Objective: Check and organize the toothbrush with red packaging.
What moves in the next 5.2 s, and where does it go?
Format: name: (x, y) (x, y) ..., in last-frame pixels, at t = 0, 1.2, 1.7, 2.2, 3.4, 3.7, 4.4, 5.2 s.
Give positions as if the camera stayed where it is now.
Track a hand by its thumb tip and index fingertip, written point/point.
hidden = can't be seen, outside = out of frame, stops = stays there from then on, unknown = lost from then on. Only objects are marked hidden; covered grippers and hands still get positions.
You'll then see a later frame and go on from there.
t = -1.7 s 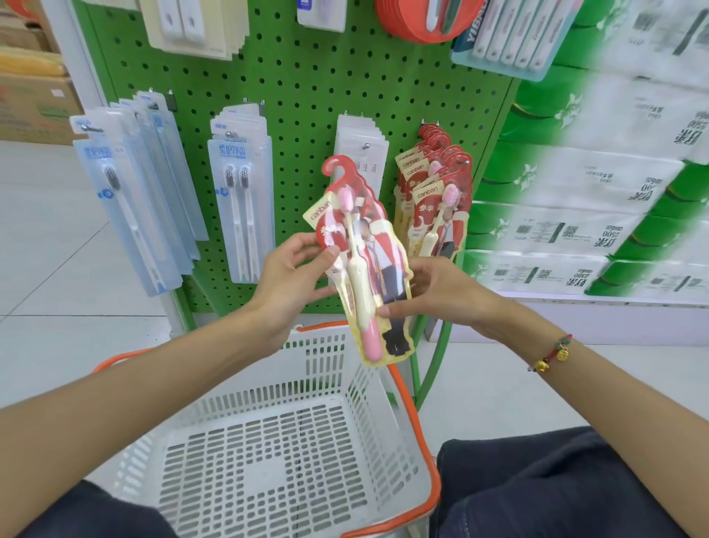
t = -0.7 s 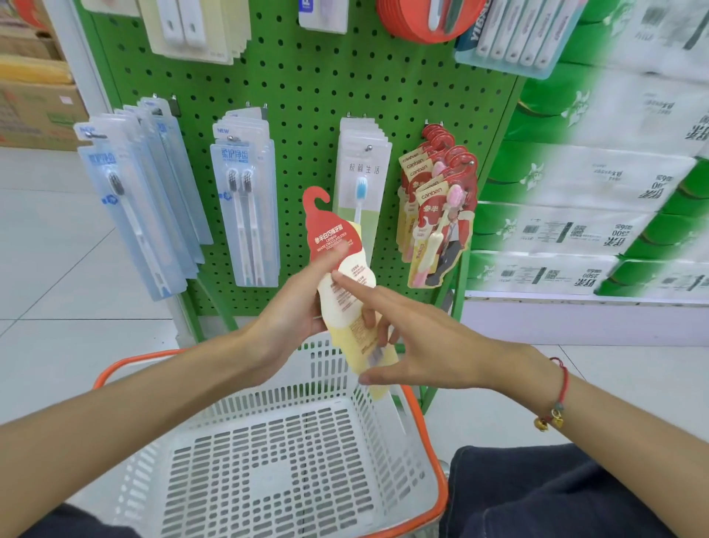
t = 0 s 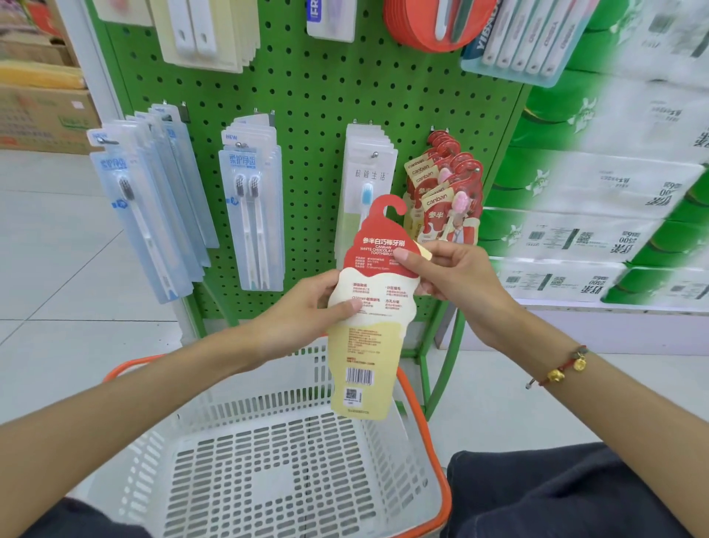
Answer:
red-packaged pink toothbrush: (371, 311) (354, 262) (386, 279) (424, 275) (515, 191) (499, 202) hidden hidden
left hand: (361, 302)/(374, 283) (347, 267)/(357, 249) (386, 287)/(387, 262) (404, 229)/(411, 225) (461, 151)/(465, 154) (457, 150)/(465, 152) (463, 145)/(461, 145) (459, 146)/(461, 142)
right hand: (398, 251)/(398, 255) (371, 260)/(394, 227) (392, 238)/(382, 265) (441, 208)/(439, 183) (483, 150)/(477, 121) (463, 161)/(454, 136) (465, 140)/(461, 133) (486, 152)/(489, 148)

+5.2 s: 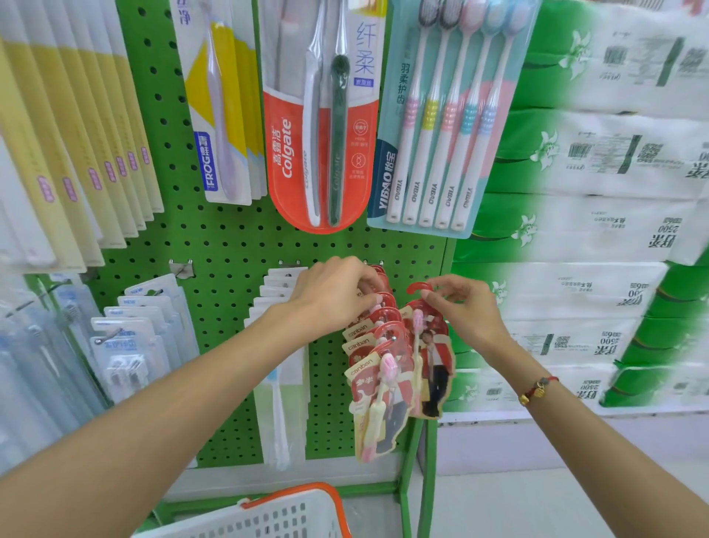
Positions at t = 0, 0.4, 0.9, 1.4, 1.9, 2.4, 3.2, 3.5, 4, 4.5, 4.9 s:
red-packaged pink toothbrush: (430, 353) (481, 373) outside outside outside (211, 510) outside outside outside outside (195, 479)
left hand: (383, 294)/(387, 286) (358, 310)/(373, 304) (302, 484)/(313, 457) (208, 510)/(226, 491) outside/(242, 513) (182, 502)/(200, 475) outside/(235, 522) outside outside outside/(229, 503) (169, 486)/(186, 442)
right hand: (420, 289)/(421, 287) (478, 287)/(475, 289) (370, 388)/(367, 383) (203, 470)/(232, 416) (227, 462)/(225, 426) outside/(237, 521) outside/(185, 524) outside/(171, 526) (247, 468)/(269, 468) (236, 479)/(266, 460) (208, 515)/(238, 491)

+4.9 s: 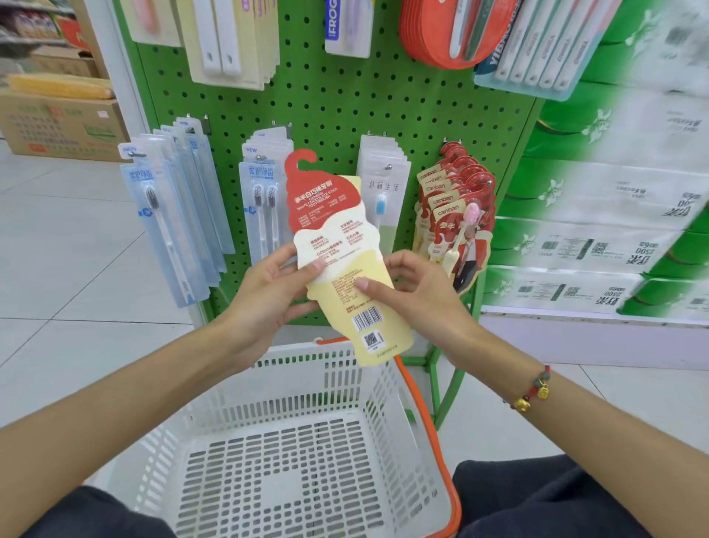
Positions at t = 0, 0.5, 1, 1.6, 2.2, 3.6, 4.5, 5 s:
red-packaged pink toothbrush: (341, 261) (331, 257) (353, 267) (364, 305) (469, 262) hidden hidden hidden
red-packaged pink toothbrush: hidden hidden hidden hidden hidden hidden (485, 207) (536, 226)
left hand: (325, 262)/(329, 240) (314, 257)/(316, 240) (333, 249)/(350, 254) (346, 272)/(344, 255) (450, 230)/(443, 212) (445, 170)/(460, 159) (457, 157)/(462, 153) (478, 156)/(489, 151)
right hand: (356, 280)/(370, 274) (356, 312)/(362, 229) (339, 332)/(359, 237) (391, 357)/(351, 315) (498, 190)/(503, 154) (473, 180)/(462, 155) (479, 165)/(476, 173) (559, 173)/(556, 181)

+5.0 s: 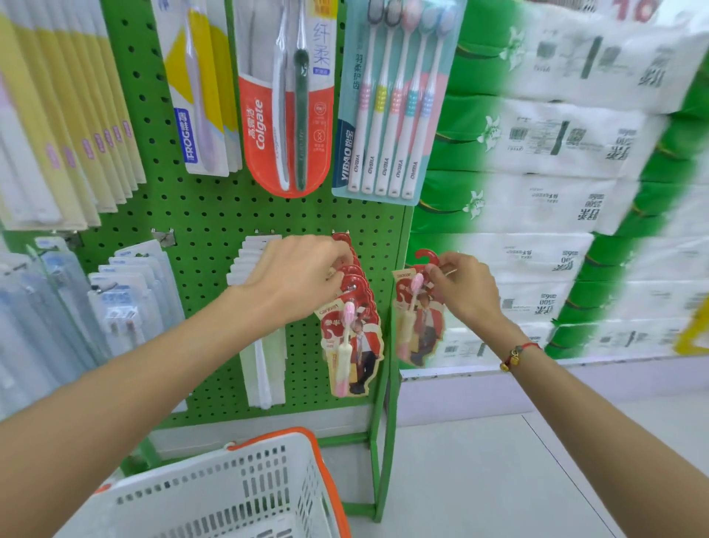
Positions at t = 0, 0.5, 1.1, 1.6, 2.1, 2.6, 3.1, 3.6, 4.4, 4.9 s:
red-packaged pink toothbrush: (419, 311) (365, 415) (234, 432) (246, 458) (207, 388) (188, 379) (183, 387) (184, 400) (229, 452) (233, 455)
left hand: (338, 262)/(353, 254) (313, 375)/(308, 346) (223, 402)/(233, 392) (232, 417)/(243, 406) (168, 362)/(171, 352) (155, 360)/(157, 351) (157, 370)/(147, 359) (169, 372)/(199, 377) (210, 420)/(225, 409) (213, 423)/(232, 404)
right hand: (429, 262)/(431, 266) (358, 316)/(355, 331) (221, 384)/(240, 349) (242, 356)/(247, 369) (228, 427)/(239, 383) (232, 459)/(236, 416) (214, 442)/(211, 406) (185, 501)/(182, 398) (244, 375)/(262, 383) (244, 385)/(271, 388)

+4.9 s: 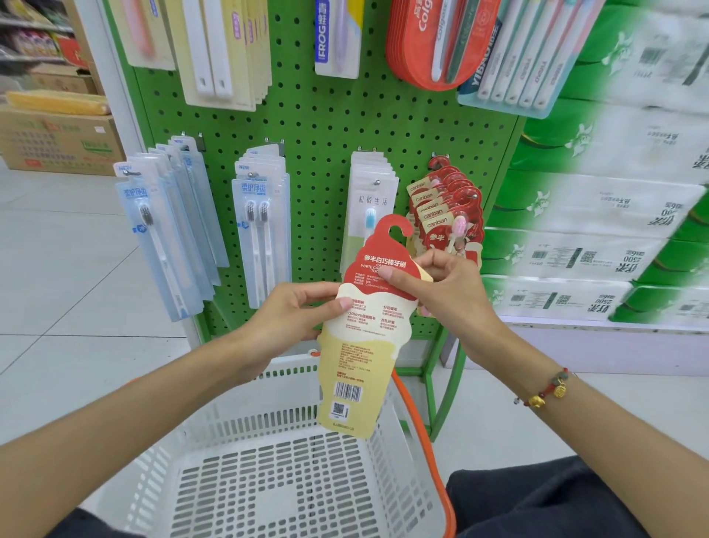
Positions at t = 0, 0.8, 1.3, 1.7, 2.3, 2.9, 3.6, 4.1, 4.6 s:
red-packaged pink toothbrush: (368, 328) (336, 264) (356, 285) (372, 291) (368, 309) (514, 285) (506, 217) (475, 215) hidden
left hand: (351, 299)/(364, 287) (306, 256)/(312, 248) (349, 268)/(344, 265) (336, 259)/(333, 246) (343, 275)/(336, 273) (439, 246)/(448, 215) (443, 154)/(448, 149) (448, 168)/(449, 169) (445, 161)/(449, 156)
right hand: (381, 269)/(402, 276) (364, 300)/(379, 292) (339, 346)/(348, 255) (381, 333)/(351, 287) (391, 284)/(383, 262) (519, 194)/(516, 162) (494, 170)/(494, 157) (450, 175)/(447, 160) (449, 165)/(449, 169)

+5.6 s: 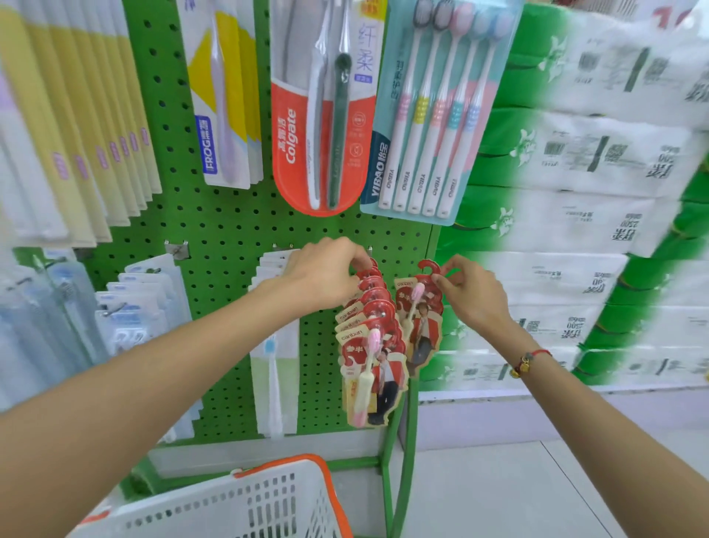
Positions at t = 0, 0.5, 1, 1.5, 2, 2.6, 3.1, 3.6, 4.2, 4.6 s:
red-packaged pink toothbrush: (420, 318) (427, 408) (247, 502) (256, 504) (236, 445) (211, 414) (194, 400) (190, 398) (213, 462) (242, 499)
left hand: (356, 275)/(375, 261) (348, 378)/(346, 346) (227, 449)/(235, 448) (236, 453)/(241, 454) (188, 409)/(197, 408) (185, 420)/(182, 399) (160, 402)/(160, 375) (156, 406)/(134, 387) (212, 465)/(236, 441) (219, 491)/(253, 482)
right hand: (432, 272)/(439, 276) (419, 310)/(413, 305) (263, 386)/(264, 390) (254, 420)/(260, 395) (242, 460)/(249, 430) (230, 485)/(235, 432) (225, 510)/(231, 433) (221, 479)/(220, 422) outside/(214, 416) (264, 404)/(285, 408)

